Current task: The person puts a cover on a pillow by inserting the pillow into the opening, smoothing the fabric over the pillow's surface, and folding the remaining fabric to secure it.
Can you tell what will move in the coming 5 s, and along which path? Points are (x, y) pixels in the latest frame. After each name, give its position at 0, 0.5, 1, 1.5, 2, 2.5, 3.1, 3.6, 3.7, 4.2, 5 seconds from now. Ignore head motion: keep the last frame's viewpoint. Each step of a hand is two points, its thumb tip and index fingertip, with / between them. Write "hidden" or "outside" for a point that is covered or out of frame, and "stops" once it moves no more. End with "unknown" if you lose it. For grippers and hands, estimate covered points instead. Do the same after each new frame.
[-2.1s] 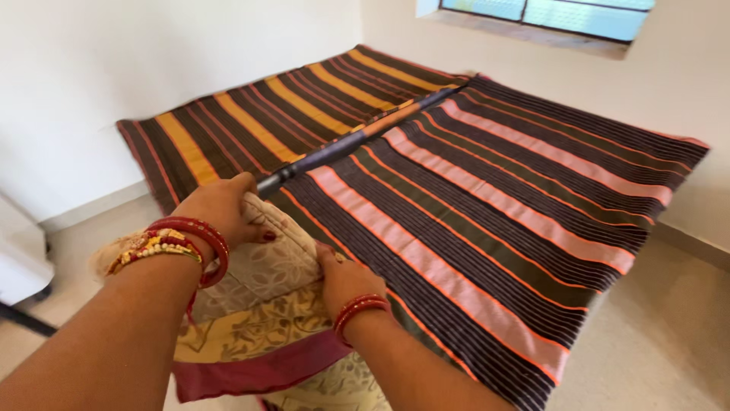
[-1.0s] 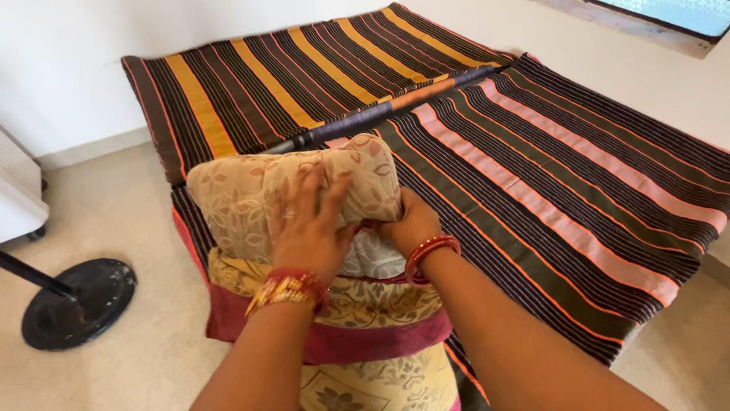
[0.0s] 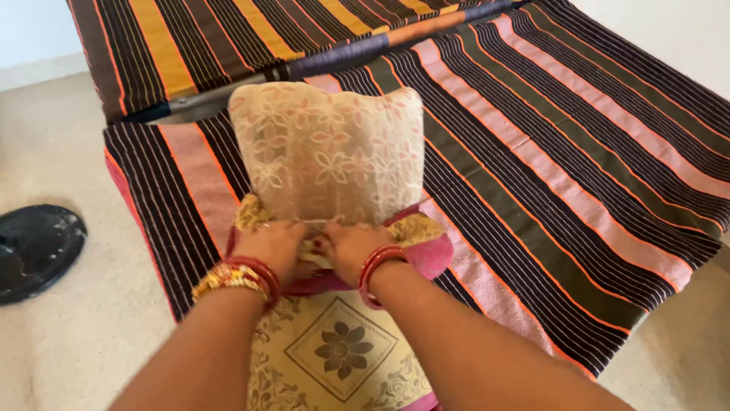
beige floral pillow: (331, 166) (335, 180) (340, 184) (314, 178) (323, 176) (330, 173) (318, 114) (446, 136) (454, 166) (443, 206) (437, 222)
yellow and pink pillow cover: (336, 331) (346, 322) (356, 315) (344, 317) (350, 318) (360, 319) (310, 303) (393, 332) (387, 347) (386, 352) (414, 375)
left hand: (311, 268)/(305, 235) (258, 257)/(272, 209) (263, 265)/(261, 232) (264, 273)/(250, 263) (293, 265)/(280, 245) (295, 226)/(288, 234) (285, 151)/(253, 151) (435, 246)/(424, 189) (415, 268)/(400, 207) (385, 290)/(404, 239) (404, 297)/(395, 271)
right hand: (323, 250)/(328, 241) (324, 289)/(341, 253) (328, 282)/(341, 255) (334, 267)/(342, 245) (352, 272)/(353, 242) (364, 264)/(369, 238) (363, 233)/(363, 210) (409, 240)/(453, 170) (413, 260)/(424, 192) (464, 338)/(473, 262) (452, 348)/(469, 290)

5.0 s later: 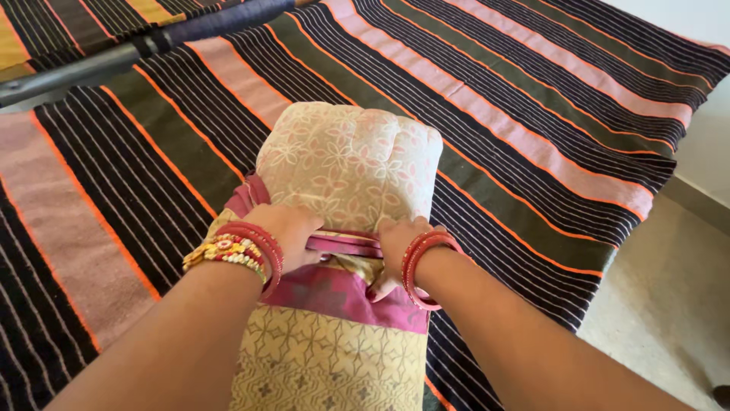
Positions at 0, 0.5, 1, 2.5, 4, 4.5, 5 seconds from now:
beige floral pillow: (348, 177) (350, 176) (373, 185) (315, 217) (322, 203) (312, 214) (320, 210)
yellow and pink pillow cover: (331, 337) (302, 324) (333, 297) (328, 321) stops
left hand: (320, 260)/(311, 235) (258, 205)/(274, 187) (264, 199)/(268, 193) (272, 156)/(242, 172) (334, 204)/(323, 174) (340, 217)/(345, 191) (335, 257)/(333, 231)
right hand: (373, 304)/(393, 245) (267, 271)/(298, 198) (329, 214)/(342, 198) (363, 199)/(407, 190) (331, 225)/(365, 191) (344, 241)/(368, 208) (338, 250)/(362, 212)

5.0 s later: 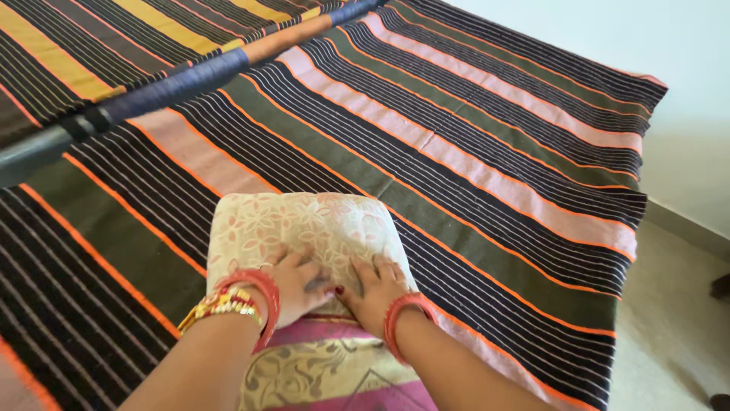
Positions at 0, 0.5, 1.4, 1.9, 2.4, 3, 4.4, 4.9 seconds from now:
beige floral pillow: (308, 245) (316, 238) (320, 195) (328, 168) (321, 160) (320, 145) (339, 142) (340, 180)
yellow and pink pillow cover: (331, 371) (331, 371) (336, 348) (375, 327) (345, 310) (343, 298) (331, 263) (274, 286)
left hand: (328, 292)/(323, 266) (329, 289)/(311, 283) (288, 238)/(277, 219) (239, 338)/(239, 350) (230, 248)/(224, 255) (199, 320)/(199, 335) (343, 270)/(344, 240) (426, 295)/(417, 273)
right hand: (330, 284)/(350, 243) (336, 304)/(373, 309) (348, 225)/(357, 232) (270, 317)/(289, 258) (250, 296)/(267, 245) (242, 290)/(259, 248) (413, 282)/(421, 253) (428, 326)/(423, 326)

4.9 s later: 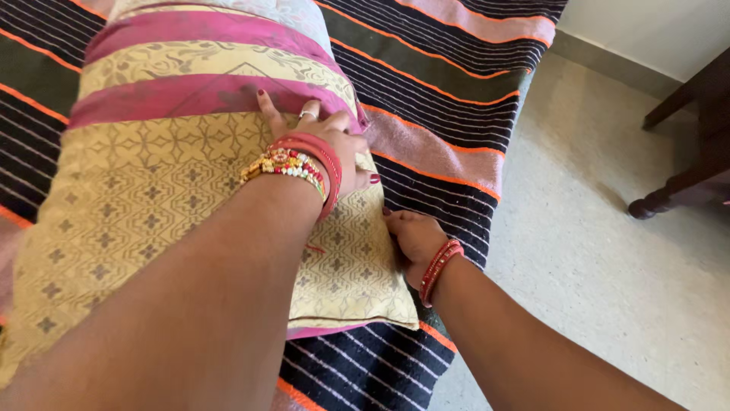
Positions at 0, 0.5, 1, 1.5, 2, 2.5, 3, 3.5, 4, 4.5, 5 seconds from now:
beige floral pillow: (234, 8) outside (208, 1) outside outside outside outside outside outside outside outside
yellow and pink pillow cover: (200, 183) (207, 190) (201, 201) (228, 198) (304, 214) (214, 255) (144, 244) (177, 188) (186, 163) (166, 180) (149, 167)
left hand: (373, 179)/(364, 152) (367, 144)/(370, 137) (362, 135)/(356, 124) (352, 134)/(342, 109) outside (160, 114)/(135, 33) outside (45, 104)/(34, 85) (81, 16)/(92, 13) (52, 47)/(50, 35) outside
right hand: (383, 219)/(377, 219) (395, 182)/(387, 195) (394, 219)/(363, 236) (367, 192)/(340, 203) (315, 154)/(363, 128) (215, 211)/(229, 170) (173, 209)/(221, 154) (209, 145)/(225, 94) (251, 122)/(276, 71) (303, 93)/(305, 95) (263, 66)/(273, 59)

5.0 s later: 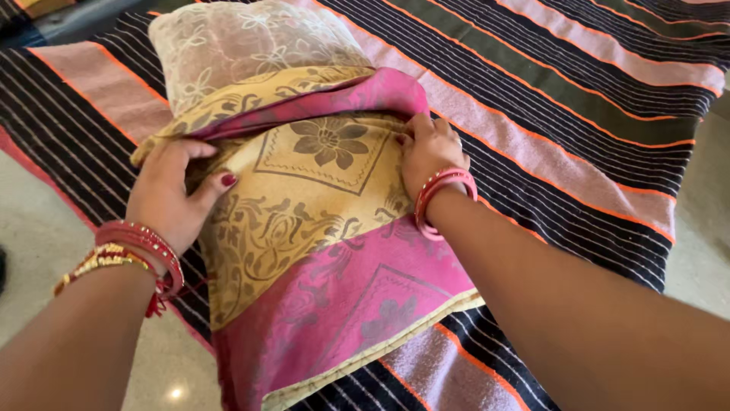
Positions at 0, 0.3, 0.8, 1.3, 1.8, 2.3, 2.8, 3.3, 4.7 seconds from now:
beige floral pillow: (257, 48) (262, 22) (288, 21) (280, 5) (271, 13) (318, 5) (313, 8) (312, 27) (274, 44)
yellow and pink pillow cover: (331, 211) (313, 194) (318, 194) (314, 183) (314, 183) (334, 173) (318, 170) (322, 173) (301, 178)
left hand: (229, 177)/(207, 152) (209, 161)/(203, 153) (214, 105)/(209, 103) (226, 156)/(234, 159) (218, 131)/(228, 120) (252, 98)/(246, 99) (243, 99)/(235, 92) (296, 108)/(266, 68) (372, 135)/(349, 96)
right hand: (406, 138)/(410, 130) (303, 131)/(338, 96) (270, 131)/(316, 92) (283, 116)/(328, 81) (291, 117)/(331, 81) (298, 114)/(339, 79) (275, 123)/(312, 81) (295, 132)/(323, 94) (402, 140)/(407, 145)

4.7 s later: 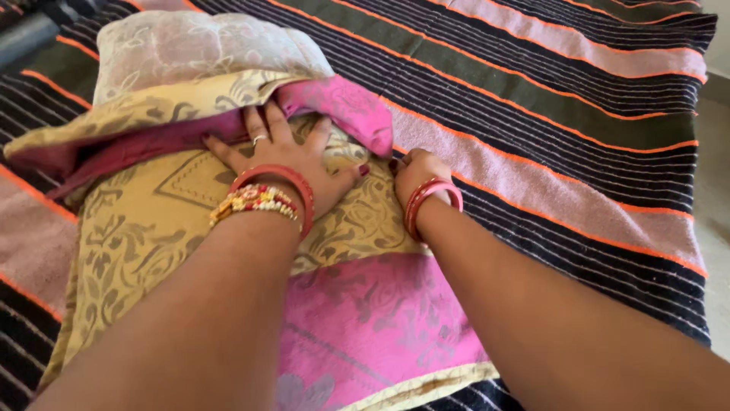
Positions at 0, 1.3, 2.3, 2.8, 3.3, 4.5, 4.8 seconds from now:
beige floral pillow: (205, 55) (135, 82) (179, 47) (204, 10) (226, 3) (240, 21) (229, 11)
yellow and pink pillow cover: (268, 234) (290, 236) (291, 236) (276, 216) (293, 213) (280, 199) (280, 195)
left hand: (360, 172)/(321, 118) (277, 73)/(287, 76) (152, 180)/(153, 146) (188, 100)/(185, 67) (194, 75)/(223, 39) (343, 91)/(344, 66) (335, 79)/(331, 53)
right hand: (397, 164)/(404, 169) (316, 160)/(366, 154) (218, 145)/(276, 118) (196, 119)/(280, 89) (212, 122)/(296, 84) (353, 174)/(400, 207) (375, 196)/(386, 249)

